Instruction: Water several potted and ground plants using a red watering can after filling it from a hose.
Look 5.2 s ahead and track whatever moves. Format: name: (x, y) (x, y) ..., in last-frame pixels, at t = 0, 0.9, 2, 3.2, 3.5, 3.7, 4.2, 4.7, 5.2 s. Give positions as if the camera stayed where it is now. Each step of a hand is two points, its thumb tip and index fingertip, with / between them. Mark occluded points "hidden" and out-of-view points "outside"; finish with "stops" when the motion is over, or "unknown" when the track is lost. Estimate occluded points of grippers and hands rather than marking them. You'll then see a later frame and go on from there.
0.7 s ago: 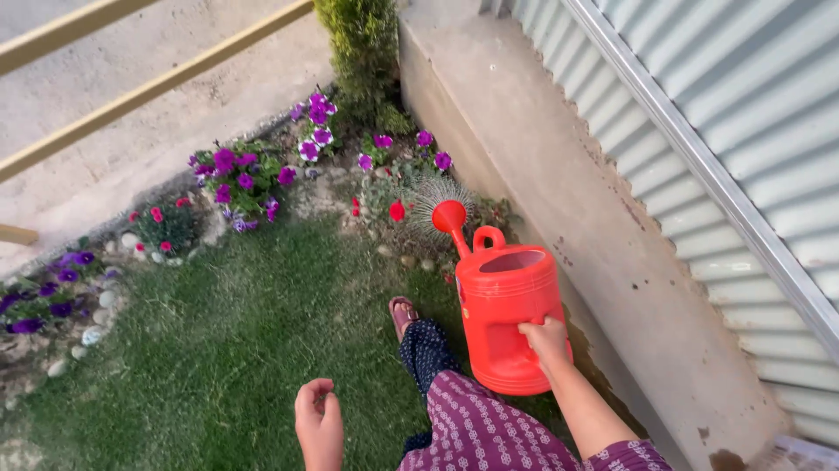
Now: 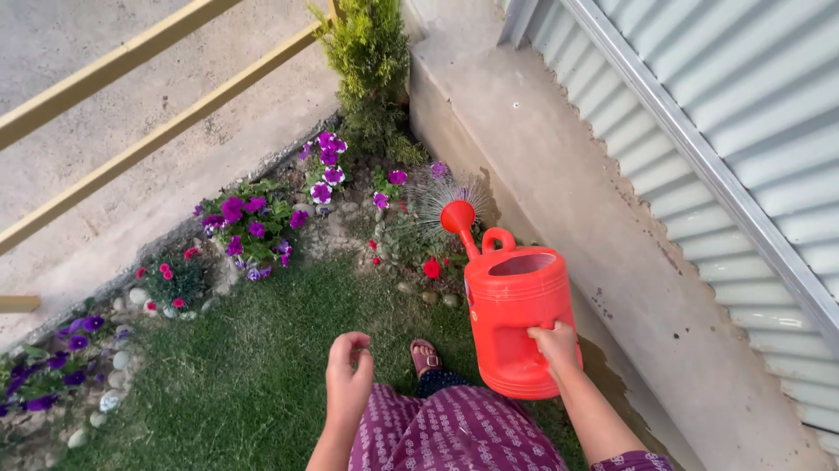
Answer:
red watering can: (519, 318) (411, 230) (360, 189) (366, 164) (365, 162) (367, 163) (385, 177) (413, 230) (441, 294)
left hand: (363, 353)/(362, 340) (186, 235)/(188, 227) (172, 225)/(172, 214) (172, 216)/(172, 205) (175, 210)/(174, 199) (173, 210)/(172, 199) (173, 203)/(173, 192) (184, 207)/(185, 195) (203, 240)/(204, 228)
right hand: (530, 329)/(537, 331) (422, 240)/(426, 240) (369, 191)/(374, 188) (374, 166)/(379, 165) (375, 165)/(379, 164) (376, 164)/(380, 163) (394, 181)/(398, 179) (423, 236)/(428, 234) (451, 301)/(455, 301)

